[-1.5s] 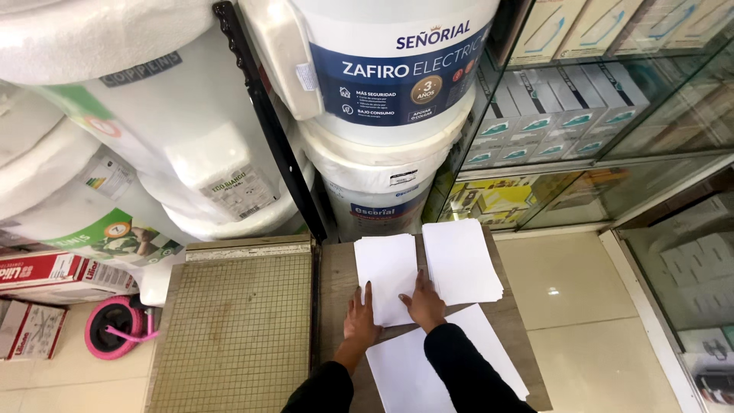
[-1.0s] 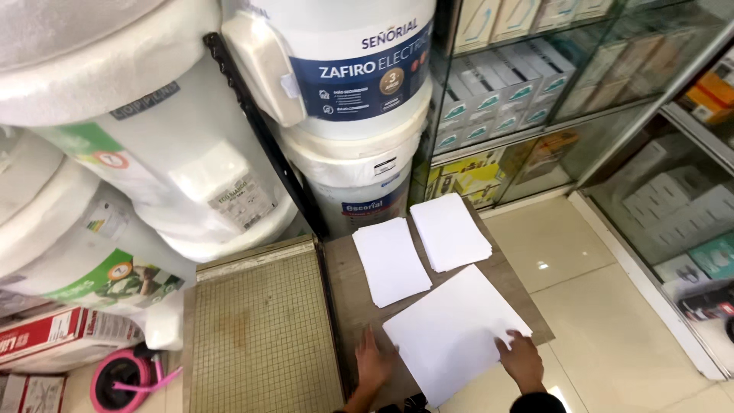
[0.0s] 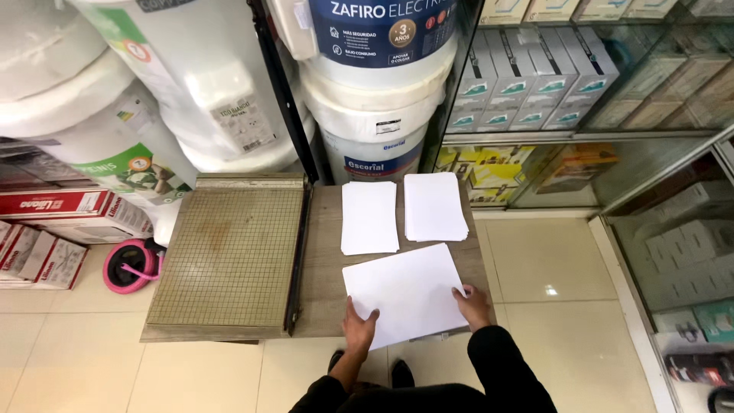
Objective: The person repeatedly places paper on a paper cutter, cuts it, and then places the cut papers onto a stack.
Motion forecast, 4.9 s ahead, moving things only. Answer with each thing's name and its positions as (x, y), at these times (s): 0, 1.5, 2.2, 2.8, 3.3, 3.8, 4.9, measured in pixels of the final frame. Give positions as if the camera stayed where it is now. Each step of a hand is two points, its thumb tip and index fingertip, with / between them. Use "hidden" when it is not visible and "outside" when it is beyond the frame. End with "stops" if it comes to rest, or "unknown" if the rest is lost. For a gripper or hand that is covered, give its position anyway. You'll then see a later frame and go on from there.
stack of large white sheets: (406, 294) (414, 299) (417, 300) stops
white paper sheet: (406, 294) (414, 299) (417, 303) (423, 300) (352, 290) (218, 296) (240, 222)
left hand: (376, 309)/(347, 296) (359, 335)/(357, 337) (359, 339)/(356, 340) (356, 321)/(354, 318) (289, 331)/(292, 324) (161, 356)/(166, 347) (191, 240)/(192, 235)
right hand: (453, 287)/(462, 288) (471, 329)/(476, 330) (478, 333)/(482, 333) (487, 333)/(486, 327) (421, 311)/(424, 304) (289, 315)/(291, 307) (294, 241)/(305, 242)

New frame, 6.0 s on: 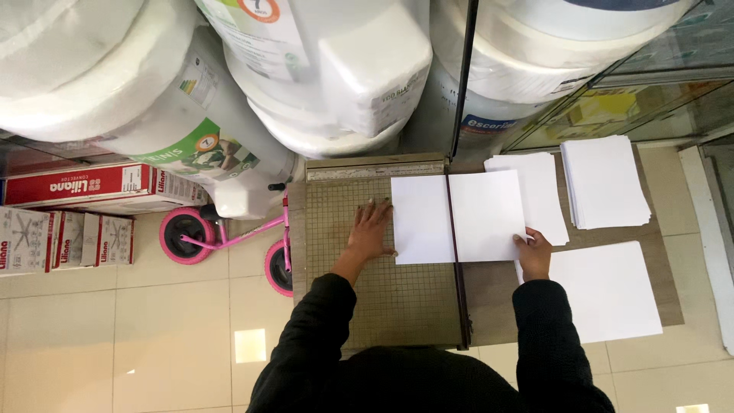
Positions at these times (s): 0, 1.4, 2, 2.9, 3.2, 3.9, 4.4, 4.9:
black paper cutter blade arm: (467, 57) (467, 57) outside (471, 285) (467, 274) (496, 204) outside (463, 21)
white paper sheet: (455, 217) (453, 217) (450, 214) (455, 219) (423, 221) stops
right hand: (515, 235)/(524, 226) outside outside (485, 408)/outside (476, 393)/(486, 397) (517, 229)/(562, 220) (449, 0)/outside (464, 149)/(477, 124)

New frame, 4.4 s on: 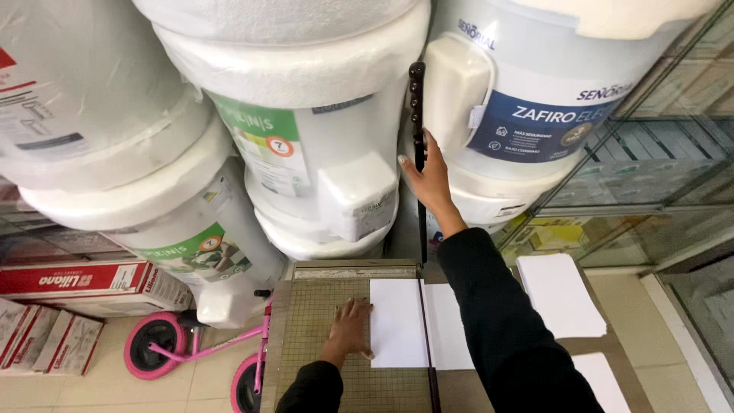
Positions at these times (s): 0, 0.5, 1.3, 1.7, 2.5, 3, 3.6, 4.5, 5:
black paper cutter blade arm: (419, 155) (417, 205) stops
stack of large white sheets: (596, 384) (596, 384) (596, 384) (596, 384) (596, 384) outside outside outside outside
white paper sheet: (398, 322) (398, 322) (451, 325) (477, 309) (492, 309) stops
white paper sheet: hidden hidden hidden hidden (568, 412) outside outside outside outside
left hand: (372, 361)/(371, 306) (377, 356)/(376, 305) (416, 382)/(406, 333) (399, 379)/(389, 340) (461, 392)/(458, 365) outside outside outside outside
right hand: (402, 156)/(425, 128) (429, 255)/(439, 237) (472, 337)/(490, 330) (503, 318)/(510, 319) outside outside outside outside outside

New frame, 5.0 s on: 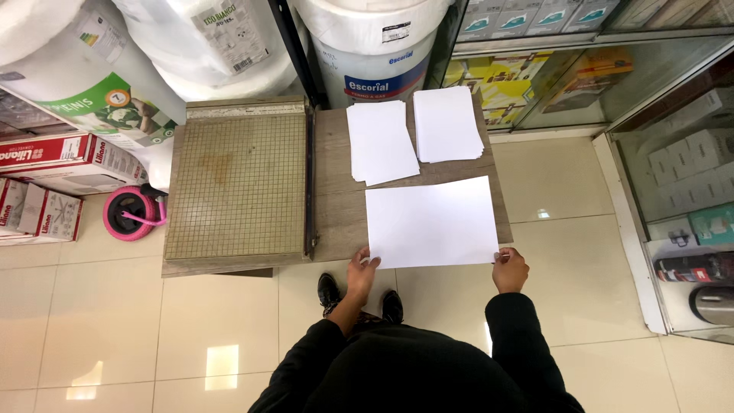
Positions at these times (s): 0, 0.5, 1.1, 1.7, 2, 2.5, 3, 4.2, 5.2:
black paper cutter blade arm: (295, 46) (295, 46) (295, 46) (295, 46) (295, 46) (295, 46) (295, 46) (295, 46) outside
white paper sheet: (431, 223) (434, 219) (325, 182) (211, 174) (240, 168) (319, 162) (308, 150) (307, 150) (286, 131)
left hand: (380, 258)/(369, 248) (369, 238)/(359, 237) (248, 215)/(244, 200) (153, 202)/(149, 195) (179, 185)/(178, 180) (220, 166)/(219, 145) (241, 172)/(243, 136) (242, 171)/(244, 135) (234, 141)/(235, 129)
right hand: (497, 255)/(498, 253) (503, 251)/(503, 245) (399, 207)/(395, 196) (300, 193)/(308, 187) (300, 174)/(314, 172) (354, 157)/(359, 150) (358, 150)/(362, 141) (360, 142)/(365, 137) outside

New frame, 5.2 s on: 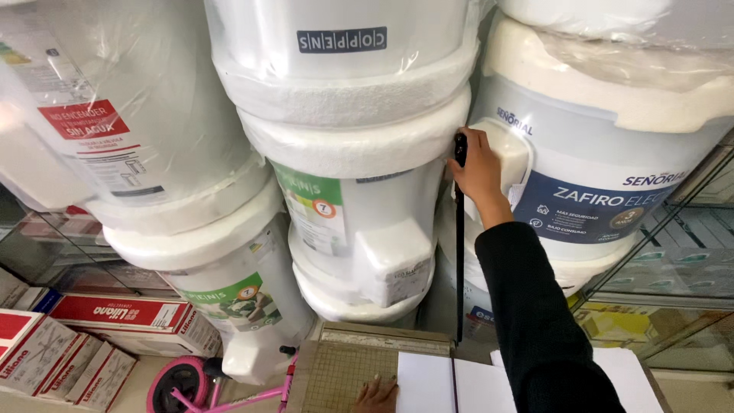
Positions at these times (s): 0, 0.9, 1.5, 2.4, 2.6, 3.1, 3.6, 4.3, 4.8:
black paper cutter blade arm: (460, 229) outside outside (460, 220) (462, 218) (456, 249) stops
white paper sheet: (455, 388) outside (435, 412) (429, 403) (430, 399) (451, 410) (497, 412) (547, 401) outside
left hand: (402, 397)/(401, 378) outside/(403, 388) outside/(407, 390) outside/(402, 384) outside/(403, 382) outside/(427, 393) outside/(411, 394) outside/(412, 399) outside/(407, 405)
right hand: (447, 158)/(461, 128) outside outside (453, 201)/(465, 194) (456, 238)/(470, 227) outside outside outside outside

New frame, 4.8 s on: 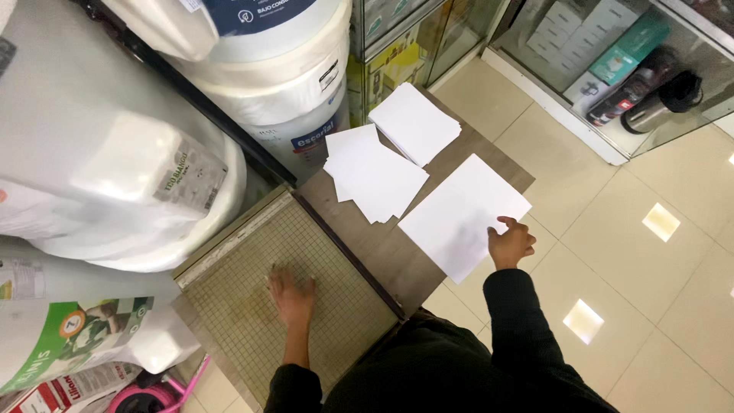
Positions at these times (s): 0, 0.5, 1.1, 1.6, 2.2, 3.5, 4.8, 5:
white paper sheet: (464, 217) (468, 216) (468, 206) (469, 209) (465, 211) (394, 243) (291, 273) (316, 246)
left hand: (313, 278)/(285, 264) (423, 197)/(385, 168) (425, 183)/(408, 164) (417, 190)/(411, 166) (449, 272)/(441, 274) (385, 319)/(382, 314) (253, 331)/(253, 331) (251, 318)/(241, 315)
right hand: (491, 230)/(499, 221) (522, 207)/(533, 194) (520, 202)/(526, 185) (524, 205)/(527, 194) (524, 203)/(530, 202) (465, 210)/(459, 208) (350, 245)/(350, 238) (369, 228)/(364, 222)

